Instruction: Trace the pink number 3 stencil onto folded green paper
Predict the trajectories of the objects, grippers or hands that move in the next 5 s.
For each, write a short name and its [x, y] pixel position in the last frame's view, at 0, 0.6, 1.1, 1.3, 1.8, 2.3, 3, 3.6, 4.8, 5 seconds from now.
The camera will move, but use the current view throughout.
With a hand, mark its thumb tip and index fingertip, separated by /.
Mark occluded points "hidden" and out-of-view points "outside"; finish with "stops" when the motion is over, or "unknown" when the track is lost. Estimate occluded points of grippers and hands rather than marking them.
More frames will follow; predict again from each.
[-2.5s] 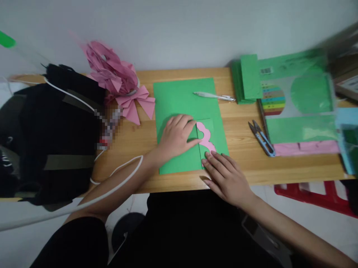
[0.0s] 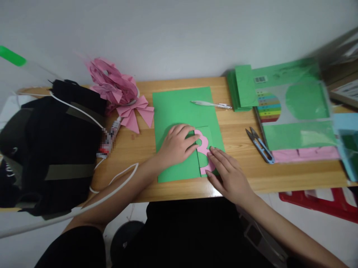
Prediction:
left hand: [198, 145]/[200, 137] [197, 141]/[201, 128] [195, 139]/[200, 126] [196, 139]/[199, 129] [196, 139]/[200, 135] stops
right hand: [208, 172]/[207, 150] [207, 172]/[208, 150] [207, 171]/[207, 151] [207, 171]/[207, 151] [208, 172]/[207, 152] [206, 167]/[207, 150] [205, 142]/[202, 135] [203, 141]/[199, 132] [202, 168]/[202, 149] [202, 168]/[203, 149]

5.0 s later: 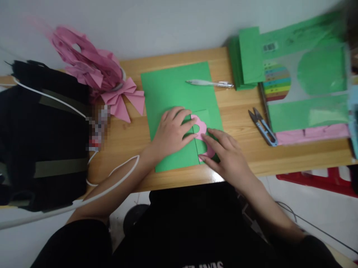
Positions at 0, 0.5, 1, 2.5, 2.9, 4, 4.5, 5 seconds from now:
clear ballpoint pen: [210, 83] [210, 83] [211, 82] [230, 106] [230, 106] [226, 104] stops
left hand: [197, 134]/[196, 121] [197, 134]/[200, 129] [197, 135]/[199, 128] stops
right hand: [200, 155]/[201, 135] [209, 147]/[209, 132] [216, 87]/[209, 78] [205, 106]/[200, 114] [205, 106]/[199, 114] [201, 105]/[197, 113] [204, 105]/[198, 109] [204, 106]/[199, 112]

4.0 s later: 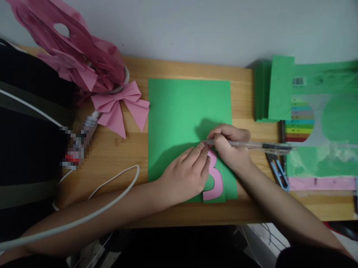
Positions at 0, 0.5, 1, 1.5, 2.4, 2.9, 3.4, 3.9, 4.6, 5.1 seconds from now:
clear ballpoint pen: [249, 145] [252, 142] [251, 144] [253, 148] [258, 151] [260, 151] [262, 151] [263, 150] [263, 148] [275, 141]
right hand: [216, 136]/[209, 143] [220, 135]/[212, 140] [219, 137]/[212, 143] [221, 137]/[215, 145] [223, 139]/[219, 148] [224, 139]/[221, 149] [224, 140]/[221, 150] [224, 140]/[223, 151] [225, 140]/[228, 153] [232, 133]/[228, 142]

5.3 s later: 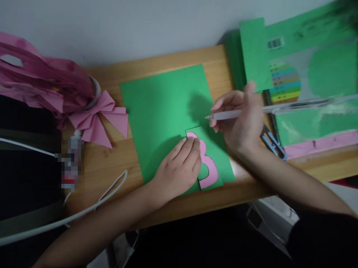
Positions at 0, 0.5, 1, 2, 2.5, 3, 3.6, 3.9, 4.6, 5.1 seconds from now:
clear ballpoint pen: [274, 109] [247, 133] [249, 133] [251, 135] [255, 137] [258, 137] stops
right hand: [238, 84]/[216, 111] [214, 131]/[209, 138] [212, 131]/[209, 139] [215, 132]/[212, 141] [216, 132]/[214, 143] [218, 133]/[215, 144] [218, 134]/[215, 144] [219, 134]/[216, 144] [217, 135]/[215, 146] [215, 138]/[217, 148]

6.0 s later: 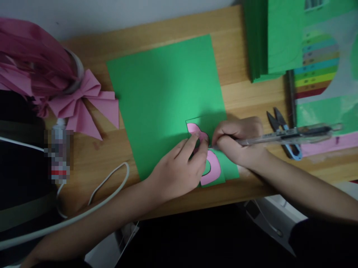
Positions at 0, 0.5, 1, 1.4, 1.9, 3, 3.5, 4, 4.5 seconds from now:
clear ballpoint pen: [271, 138] [288, 135] [260, 217] [251, 213] [253, 216] [250, 159] [249, 160] [250, 158] [252, 158]
left hand: [205, 159]/[206, 145] [204, 157]/[206, 146] [202, 154]/[205, 145] [197, 165]/[203, 154] [189, 169]/[198, 152] [192, 179]/[200, 153] [192, 177]/[199, 153] [191, 175]/[199, 153] [190, 174]/[200, 153]
right hand: [217, 135]/[217, 149] [229, 124]/[228, 140] [222, 180]/[216, 169] [222, 176]/[214, 169] [221, 177]/[214, 171] [208, 144]/[204, 154] stops

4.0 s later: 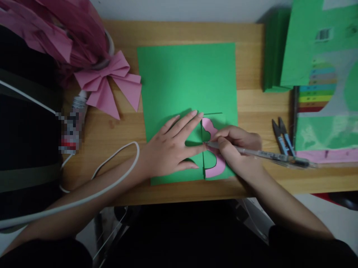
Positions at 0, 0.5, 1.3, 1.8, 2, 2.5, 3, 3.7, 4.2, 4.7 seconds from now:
clear ballpoint pen: [258, 153] [262, 152] [267, 152] [267, 153] [263, 152] [259, 149] [262, 148] [265, 142] [262, 141] [266, 141]
right hand: [216, 138]/[212, 146] [218, 137]/[215, 146] [227, 136]/[219, 142] [228, 133]/[221, 136] [225, 132]/[219, 134] [221, 130]/[215, 131] [224, 127]/[219, 131] [220, 127]/[211, 131] [220, 125]/[210, 133] [222, 127]/[211, 131]

